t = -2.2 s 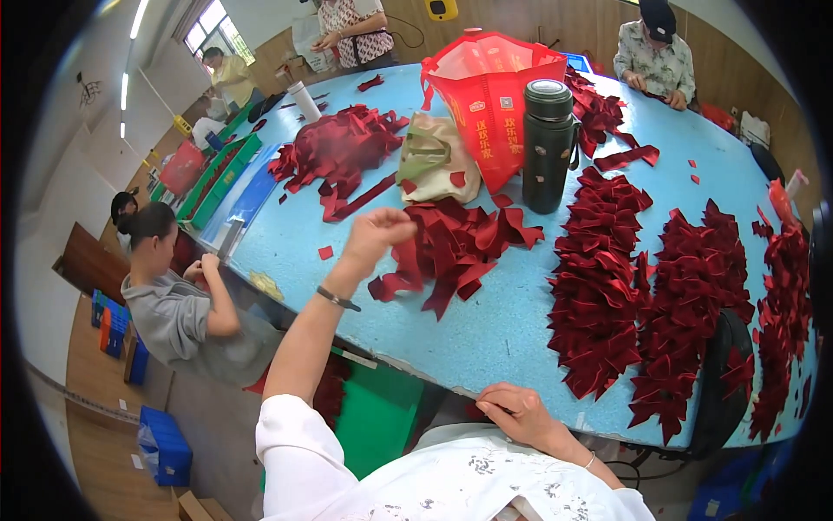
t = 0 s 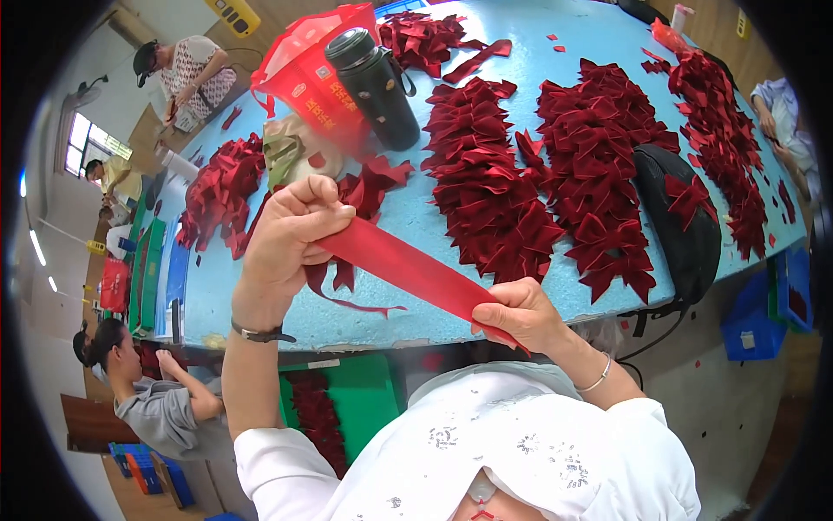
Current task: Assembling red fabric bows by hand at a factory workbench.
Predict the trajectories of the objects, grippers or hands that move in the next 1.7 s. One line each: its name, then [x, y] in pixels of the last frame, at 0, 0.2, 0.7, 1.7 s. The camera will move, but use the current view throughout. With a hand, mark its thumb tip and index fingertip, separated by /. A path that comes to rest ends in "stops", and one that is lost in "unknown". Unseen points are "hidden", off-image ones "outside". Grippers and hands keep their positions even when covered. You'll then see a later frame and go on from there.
red ribbon strip: [371, 250] [268, 183] [404, 250] [407, 238]
left hand: [340, 205]/[333, 197] [246, 174]/[245, 162] [372, 268]/[385, 221] [395, 279]/[407, 257]
right hand: [477, 306]/[476, 329] [508, 310]/[511, 333] [465, 273]/[399, 251] [435, 259]/[414, 280]

